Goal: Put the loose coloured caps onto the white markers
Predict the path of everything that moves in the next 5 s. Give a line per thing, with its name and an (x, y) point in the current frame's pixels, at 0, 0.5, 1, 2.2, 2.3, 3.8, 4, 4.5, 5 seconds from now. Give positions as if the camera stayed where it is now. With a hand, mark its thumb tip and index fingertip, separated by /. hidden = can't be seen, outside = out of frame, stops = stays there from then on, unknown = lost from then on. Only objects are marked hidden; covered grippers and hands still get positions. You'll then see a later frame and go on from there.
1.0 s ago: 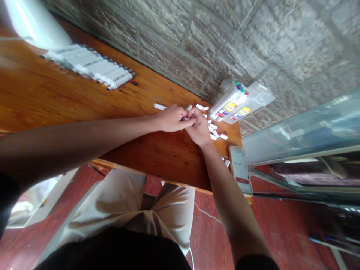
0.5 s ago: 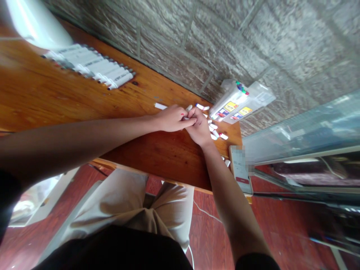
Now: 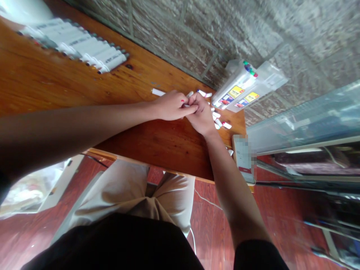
right hand: (183, 108)/(191, 107) (182, 111)/(189, 108) (181, 111)/(190, 108) (181, 113)/(191, 108) (181, 114)/(191, 108) (186, 116)/(193, 108) (185, 116)/(194, 108) (185, 117)/(185, 112) (189, 115)/(188, 108)

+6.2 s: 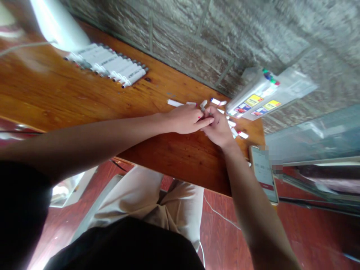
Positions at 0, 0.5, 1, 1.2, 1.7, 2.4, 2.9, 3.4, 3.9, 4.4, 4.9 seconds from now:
left hand: (213, 118)/(201, 122) (215, 115)/(202, 122) (220, 111)/(205, 122) (219, 100)/(205, 116) (219, 112)/(214, 112) (220, 106)/(212, 110) (220, 99)/(208, 109) (219, 100)/(205, 112) (217, 107)/(202, 114) (215, 110)/(203, 115) (217, 112)/(204, 116)
right hand: (201, 121)/(208, 119) (199, 117)/(209, 118) (223, 94)/(214, 98) (226, 93)/(208, 108) (233, 92)/(220, 118) (228, 94)/(220, 120) (223, 96)/(209, 122) (224, 96)/(212, 123) (222, 96)/(215, 122) (225, 97)/(217, 121) (225, 96)/(219, 121)

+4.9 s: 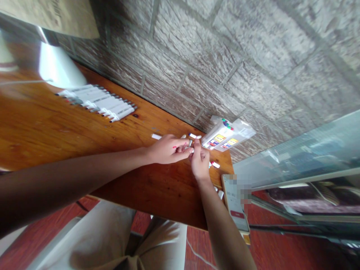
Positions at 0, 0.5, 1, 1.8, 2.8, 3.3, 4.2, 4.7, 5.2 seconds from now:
white marker cap with green end: (191, 150) (189, 151) (189, 151) (185, 155) (185, 155) (185, 156) (178, 168) (185, 152) (187, 149)
left hand: (191, 152)/(182, 153) (192, 157)/(180, 159) (192, 157)/(180, 158) (190, 159)/(186, 164) (189, 159)/(186, 163) unknown
right hand: (197, 139)/(194, 157) (194, 140)/(190, 157) (194, 140)/(189, 157) (187, 143)/(185, 160) (187, 144)/(185, 160) (185, 145)/(185, 160) (182, 148)/(184, 159) (202, 138)/(191, 144) (193, 139)/(187, 155)

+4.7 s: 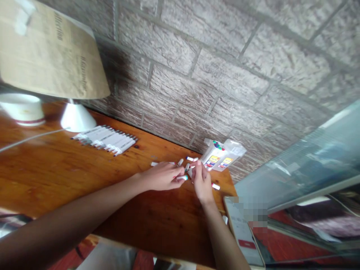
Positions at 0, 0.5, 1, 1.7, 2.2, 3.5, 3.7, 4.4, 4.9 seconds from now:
left hand: (181, 181)/(178, 181) (186, 178)/(179, 179) (187, 175)/(179, 178) (187, 178)/(180, 180) (187, 180)/(179, 183) (186, 183)/(180, 186) (185, 183)/(178, 186) (185, 183)/(178, 185) (183, 186)/(178, 187)
right hand: (196, 163)/(187, 169) (188, 165)/(185, 180) (190, 165)/(190, 181) (190, 165)/(189, 181) (188, 166)/(187, 182) (186, 168)/(185, 182) (185, 169)/(185, 182) (186, 167)/(183, 181) (182, 171)/(182, 185)

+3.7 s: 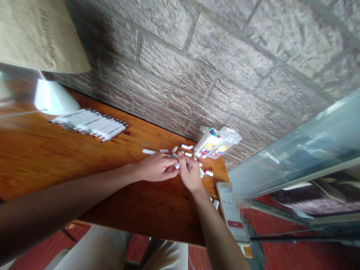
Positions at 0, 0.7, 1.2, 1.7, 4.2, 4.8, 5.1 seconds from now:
white marker cap with green end: (177, 165) (177, 165) (175, 169) (175, 172) (175, 174) (175, 171) (175, 171)
left hand: (178, 169)/(171, 172) (178, 169)/(171, 171) (176, 172)/(171, 173) (177, 175)/(170, 175) stops
right hand: (178, 155)/(178, 168) (179, 153)/(175, 167) (175, 157)/(175, 171) (174, 159)/(175, 173) stops

